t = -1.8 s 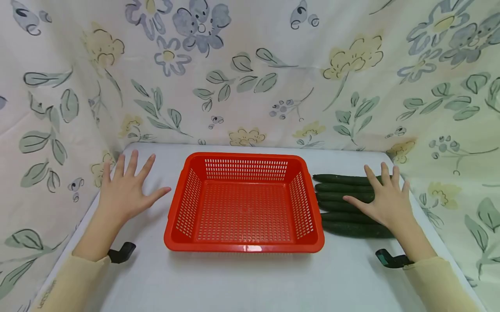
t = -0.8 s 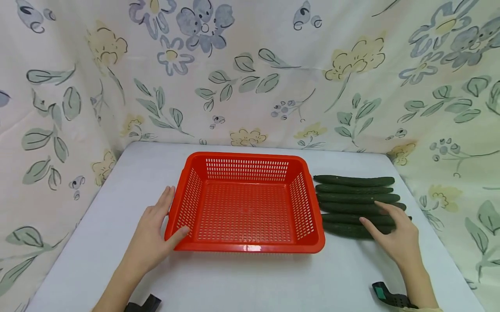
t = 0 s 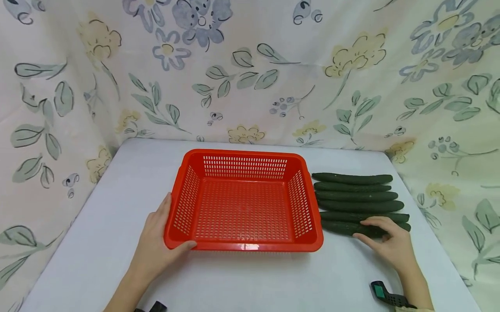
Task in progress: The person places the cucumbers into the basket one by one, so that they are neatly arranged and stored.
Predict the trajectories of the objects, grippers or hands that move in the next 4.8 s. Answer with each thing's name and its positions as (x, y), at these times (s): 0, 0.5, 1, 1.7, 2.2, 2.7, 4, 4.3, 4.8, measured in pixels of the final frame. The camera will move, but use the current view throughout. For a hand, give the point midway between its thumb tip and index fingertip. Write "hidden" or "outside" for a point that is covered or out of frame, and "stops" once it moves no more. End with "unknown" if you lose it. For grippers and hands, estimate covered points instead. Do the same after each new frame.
green cucumber: (363, 230) (364, 230) (364, 232) (364, 232) (364, 233) (362, 218) (342, 179) (329, 172) (307, 159)
right hand: (360, 233) (361, 233) (364, 233) (360, 234) (360, 235) (368, 222) (339, 180) (327, 172) (306, 160)

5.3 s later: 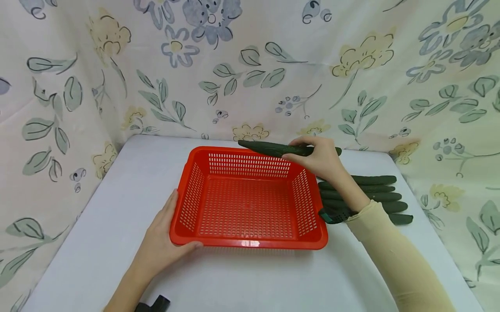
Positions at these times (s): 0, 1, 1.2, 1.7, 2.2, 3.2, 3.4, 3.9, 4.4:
green cucumber: (288, 151) (244, 156) (245, 160) (247, 170) (250, 177) stops
right hand: (286, 152) (240, 157) (239, 161) (239, 171) (240, 178) (243, 173) (248, 166) (273, 159) (320, 159)

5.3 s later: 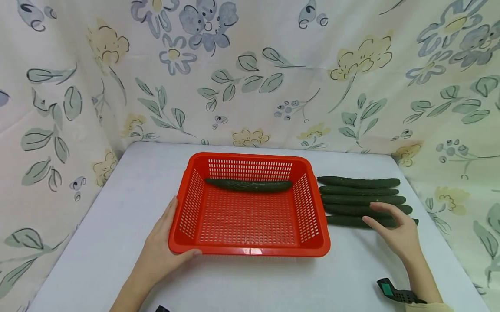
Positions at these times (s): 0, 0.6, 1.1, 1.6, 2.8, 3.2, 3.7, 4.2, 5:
green cucumber: (370, 222) (370, 222) (375, 226) (375, 226) (376, 227) (373, 226) (368, 222) (367, 212) (356, 189)
right hand: (369, 212) (373, 225) (372, 229) (371, 227) (370, 228) (370, 228) (371, 225) (376, 216) (362, 191)

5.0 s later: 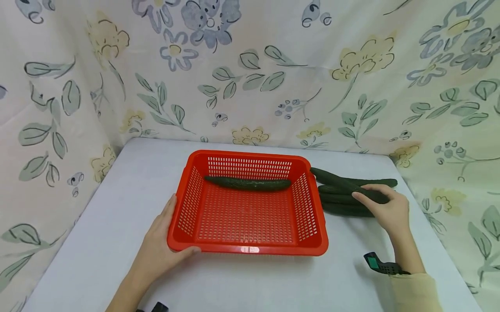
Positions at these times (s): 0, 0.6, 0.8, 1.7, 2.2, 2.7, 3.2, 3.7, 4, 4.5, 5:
green cucumber: (357, 190) (331, 174) (320, 168) (282, 145) (258, 148) (252, 168) (252, 180) (251, 188) (251, 191) (251, 194) (250, 196)
right hand: (361, 191) (333, 174) (322, 168) (284, 146) (259, 149) (246, 169) (246, 179) (244, 188) (244, 192) (246, 195) (247, 190)

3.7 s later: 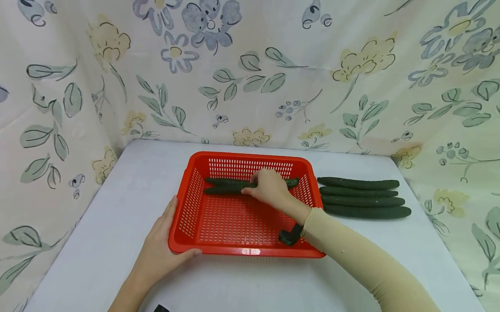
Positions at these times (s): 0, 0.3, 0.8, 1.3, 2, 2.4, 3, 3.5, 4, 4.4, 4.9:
right hand: (245, 189) (245, 193) (247, 196) (248, 191) (264, 174) (292, 175) (326, 182) (345, 195) (362, 201) (368, 204) (377, 208)

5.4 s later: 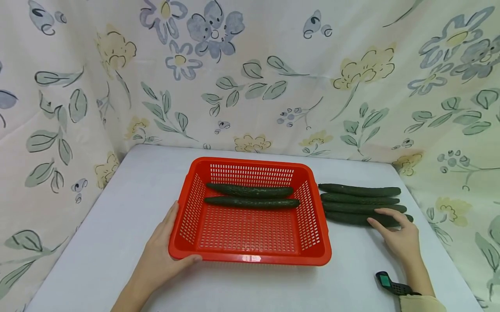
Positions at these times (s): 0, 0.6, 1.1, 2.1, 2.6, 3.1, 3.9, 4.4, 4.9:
green cucumber: (367, 219) (370, 224) (371, 225) (371, 226) (370, 220) (369, 217) (359, 198) (344, 191) (322, 183)
right hand: (375, 216) (369, 225) (369, 225) (368, 226) (372, 222) (370, 219) (361, 200) (343, 190) (323, 183)

